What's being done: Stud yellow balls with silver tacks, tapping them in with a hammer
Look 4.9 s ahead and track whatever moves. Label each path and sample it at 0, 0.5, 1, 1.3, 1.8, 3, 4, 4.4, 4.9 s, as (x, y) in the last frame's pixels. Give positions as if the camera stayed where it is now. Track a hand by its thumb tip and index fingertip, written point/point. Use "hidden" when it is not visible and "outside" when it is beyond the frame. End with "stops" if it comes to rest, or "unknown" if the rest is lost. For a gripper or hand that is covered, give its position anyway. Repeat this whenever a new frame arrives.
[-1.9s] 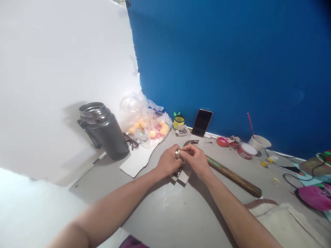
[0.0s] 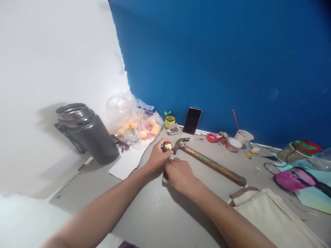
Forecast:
yellow ball studded with silver tacks: (167, 147) (168, 148) (166, 148) (166, 146) (165, 145) (167, 147) (171, 153) stops
left hand: (171, 153)/(172, 143) (172, 155)/(173, 145) (171, 154)/(172, 144) (170, 153)/(171, 143) (170, 151)/(170, 143) (172, 153)/(172, 144) (174, 156)/(174, 153) stops
right hand: (171, 173)/(169, 174) (170, 175)/(167, 176) (170, 172)/(166, 175) (170, 171)/(164, 172) (174, 154)/(171, 152) (179, 151)/(179, 150) (174, 154)/(176, 154) stops

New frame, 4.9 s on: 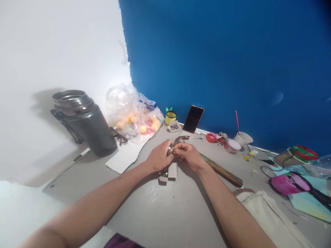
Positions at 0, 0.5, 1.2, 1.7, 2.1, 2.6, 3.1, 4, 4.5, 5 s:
yellow ball studded with silver tacks: (170, 149) (169, 149) (168, 147) (169, 149) (168, 150) (168, 150) (166, 145) (163, 144) stops
wooden-handled claw hammer: (209, 163) (209, 163) (209, 163) (209, 163) (209, 163) (209, 163) (212, 163) (204, 144) (202, 141) (206, 143)
left hand: (173, 154)/(172, 151) (172, 153)/(170, 152) (171, 151)/(170, 148) (171, 154)/(169, 151) (170, 154)/(169, 152) (169, 153)/(168, 151) (173, 151)/(170, 146) (166, 151)/(167, 145) unknown
right hand: (173, 151)/(174, 151) (172, 151)/(173, 151) (176, 145)/(177, 147) (171, 151)/(172, 151) (171, 152)/(173, 152) (172, 151)/(172, 152) (185, 145)/(186, 146) (185, 138)/(185, 136) (184, 139)/(182, 138) (187, 138)/(186, 132)

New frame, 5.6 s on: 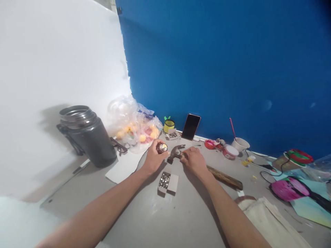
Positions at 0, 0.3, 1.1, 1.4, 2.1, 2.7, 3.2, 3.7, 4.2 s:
yellow ball studded with silver tacks: (162, 147) (160, 147) (162, 147) (162, 147) (162, 146) (162, 148) (166, 151) (168, 154) (169, 156)
small cardboard box of silver tacks: (167, 182) (166, 183) (175, 175) (176, 173) stops
left hand: (168, 152)/(165, 146) (166, 151)/(162, 144) (168, 152)/(164, 144) (169, 154)/(167, 143) (167, 155)/(165, 144) (165, 155)/(166, 146) (169, 160)/(170, 148) (174, 159)/(175, 153) (175, 159)/(175, 156)
right hand: (184, 158)/(183, 157) (168, 168)/(171, 168) (177, 171)/(177, 172) (178, 170)/(177, 171) (176, 173)/(175, 174) (177, 167)/(176, 172) (179, 151)/(180, 153) (174, 156)/(175, 157) (173, 158)/(174, 158)

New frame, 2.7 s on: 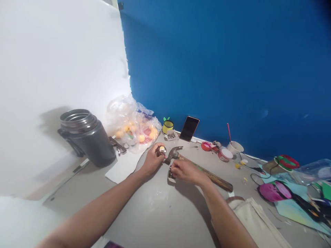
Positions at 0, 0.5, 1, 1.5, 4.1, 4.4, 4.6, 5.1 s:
yellow ball studded with silver tacks: (161, 150) (164, 154) (167, 157) (167, 159) (161, 153) (161, 153) (160, 153) (161, 150)
wooden-handled claw hammer: (201, 170) (201, 170) (201, 170) (201, 170) (196, 152) (197, 153) (195, 153) (205, 170)
left hand: (164, 158)/(165, 148) (167, 162)/(169, 151) (172, 161)/(173, 156) (173, 162)/(172, 159) (165, 158)/(165, 155) (165, 158)/(166, 155) (166, 158)/(164, 156) (167, 157)/(167, 147)
right hand: (175, 169)/(173, 174) (177, 155)/(177, 156) (172, 160)/(173, 159) (171, 161)/(172, 161) (185, 150)/(179, 145) (184, 151)/(177, 146) (185, 151)/(178, 146) (185, 160)/(181, 154)

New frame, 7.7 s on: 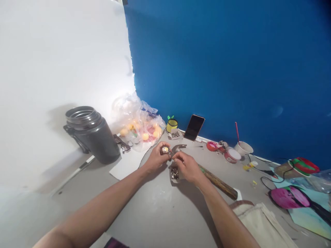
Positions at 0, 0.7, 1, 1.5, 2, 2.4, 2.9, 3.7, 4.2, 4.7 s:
yellow ball studded with silver tacks: (165, 150) (167, 157) (168, 157) (166, 155) (169, 154) (169, 155) (169, 157) (169, 160) (170, 160) (169, 157)
wooden-handled claw hammer: (205, 172) (205, 172) (205, 172) (205, 172) (205, 172) (205, 172) (205, 172) (205, 172) (205, 172) (212, 177)
left hand: (170, 157)/(170, 148) (177, 159)/(177, 159) (177, 159)/(176, 161) (174, 156)/(174, 159) (176, 160)/(176, 151) (174, 161)/(174, 154) (175, 161)/(171, 157) (174, 163)/(170, 163) (171, 164)/(169, 164) (173, 162)/(172, 158)
right hand: (176, 159)/(173, 161) (178, 154)/(174, 155) (178, 154)/(174, 156) (176, 155)/(175, 157) (181, 150)/(182, 152) (176, 154)/(178, 154) (173, 158)/(175, 158) (171, 162)/(173, 162) (172, 163)/(174, 163) (183, 154)/(182, 156)

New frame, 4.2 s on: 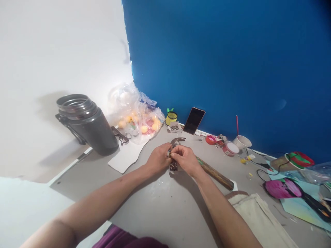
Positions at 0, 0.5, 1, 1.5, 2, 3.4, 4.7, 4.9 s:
yellow ball studded with silver tacks: (169, 153) (168, 149) (162, 142) (161, 143) (162, 143) stops
wooden-handled claw hammer: (204, 166) (211, 169) (205, 157) (198, 142) (199, 149) (204, 166) stops
left hand: (170, 156)/(168, 156) (172, 154)/(171, 150) (167, 148)/(166, 142) (166, 148)/(166, 143) (165, 148)/(165, 141) (171, 148)/(168, 138) (166, 146)/(167, 138) (167, 146)/(168, 137)
right hand: (171, 155)/(173, 156) (182, 147)/(181, 149) (188, 146)/(189, 143) (186, 141)/(184, 137) (183, 143)/(181, 136) (176, 163)/(174, 164) stops

